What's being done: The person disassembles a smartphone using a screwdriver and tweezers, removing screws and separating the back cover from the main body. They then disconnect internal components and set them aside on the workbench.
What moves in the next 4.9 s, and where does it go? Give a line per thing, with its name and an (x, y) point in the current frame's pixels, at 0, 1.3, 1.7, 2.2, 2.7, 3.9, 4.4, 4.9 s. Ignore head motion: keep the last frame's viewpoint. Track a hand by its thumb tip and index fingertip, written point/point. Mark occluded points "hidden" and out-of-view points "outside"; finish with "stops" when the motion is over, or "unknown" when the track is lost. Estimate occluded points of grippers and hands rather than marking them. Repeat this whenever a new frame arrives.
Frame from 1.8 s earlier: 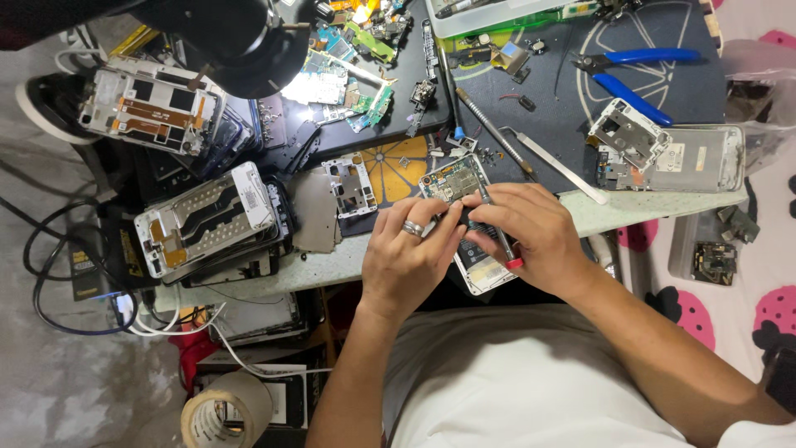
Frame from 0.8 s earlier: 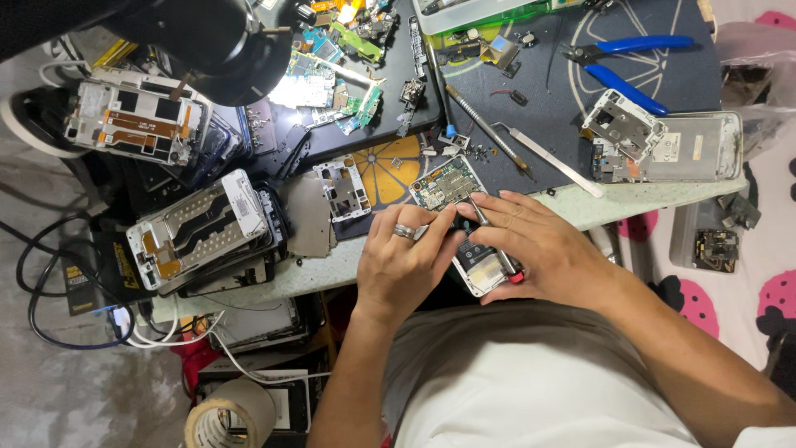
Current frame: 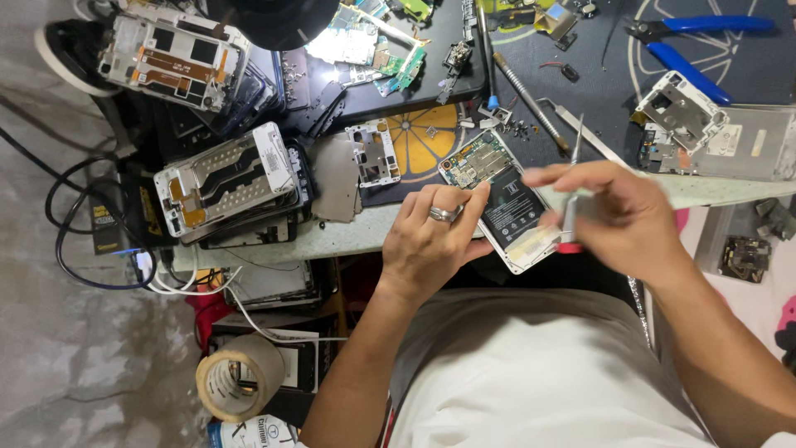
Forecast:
silver screwdriver with red cap: (572, 193) (521, 145) (515, 148) (528, 150) (568, 168) (521, 204) (515, 213) (521, 205)
left hand: (482, 245)/(484, 185) (486, 242)/(482, 190) (490, 239)/(483, 188) (487, 238)/(482, 187) (506, 263)/(479, 186) (526, 256)/(478, 204) (525, 257)/(479, 210) (522, 265)/(475, 209)
right hand: (555, 224)/(555, 185) (508, 164)/(516, 160) (506, 165)/(517, 160) (515, 169)/(528, 164) (562, 155)/(555, 190) (509, 208)/(511, 195) (505, 214)/(506, 200) (510, 208)/(509, 197)

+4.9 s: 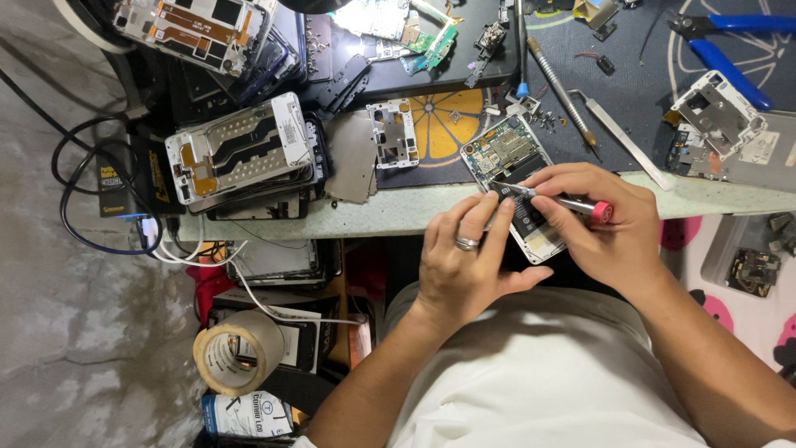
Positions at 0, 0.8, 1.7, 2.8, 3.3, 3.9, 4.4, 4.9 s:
opened white smartphone with black battery: (521, 189) (523, 187) (525, 187) (535, 188) (532, 188) (522, 179) (501, 181) (500, 182)
silver screwdriver with red cap: (557, 199) (531, 223) (583, 183) (662, 41) (657, 46) stops
curved silver tweezers: (622, 139) (622, 139) (622, 139) hidden (627, 107) (631, 99) (566, 119) (557, 117)
left hand: (544, 262)/(501, 201) (502, 206)/(470, 138) (500, 203)/(462, 132) (528, 201)/(490, 130) (521, 200)/(490, 128) (546, 200)/(503, 128) (513, 228)/(506, 156) (514, 227)/(507, 159)
right hand: (538, 202)/(540, 191) (531, 229)/(525, 216) (554, 184)/(560, 172) (631, 85)/(636, 60) (598, 121)/(613, 116) (601, 113)/(618, 103) (560, 134)/(566, 118) (558, 138)/(557, 117)

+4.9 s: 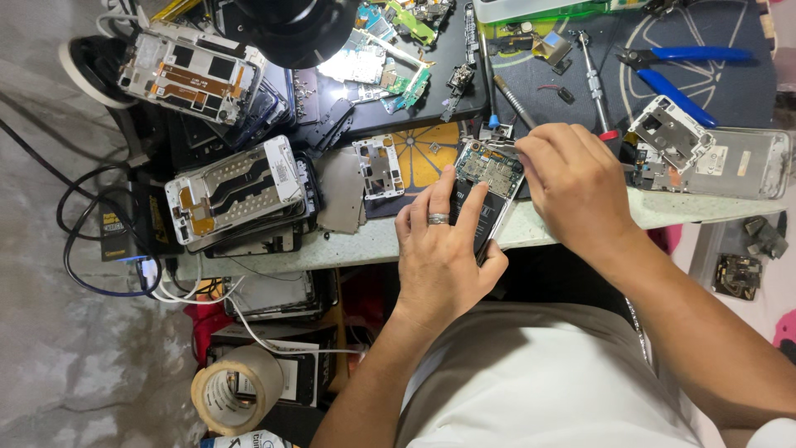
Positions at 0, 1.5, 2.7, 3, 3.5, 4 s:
left hand: (492, 246)/(479, 184) (504, 219)/(463, 157) stops

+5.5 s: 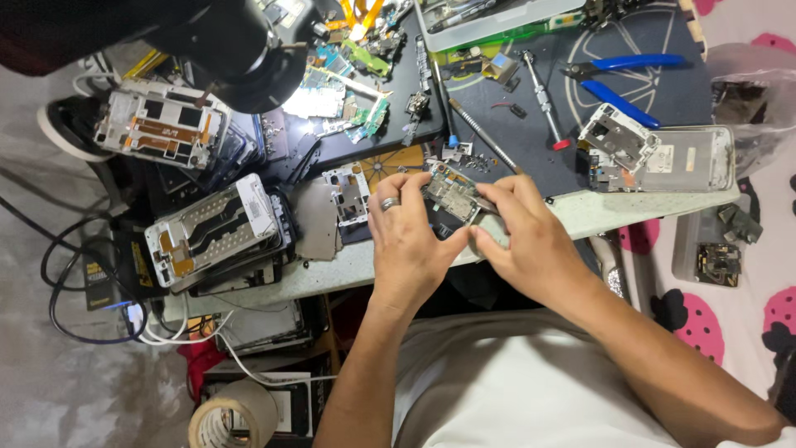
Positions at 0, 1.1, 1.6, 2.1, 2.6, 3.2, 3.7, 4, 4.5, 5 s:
opened white smartphone with black battery: (442, 215) (455, 226) (456, 219) (462, 219) (463, 219) (461, 217) (460, 216) (459, 216) (463, 216) (466, 218)
left hand: (467, 229)/(425, 173) (425, 211)/(411, 201) (425, 212)/(405, 199) (430, 223)/(410, 180) (430, 226)/(420, 196) (432, 225)/(410, 185) (430, 224)/(405, 190) (431, 223)/(404, 193) (434, 221)/(410, 192) (435, 221)/(411, 193)
right hand: (474, 233)/(481, 187) (449, 281)/(467, 193) (459, 272)/(465, 190) (472, 272)/(470, 201) (473, 270)/(472, 205) (473, 269)/(472, 206) (474, 269)/(473, 206) (474, 268)/(474, 206) stops

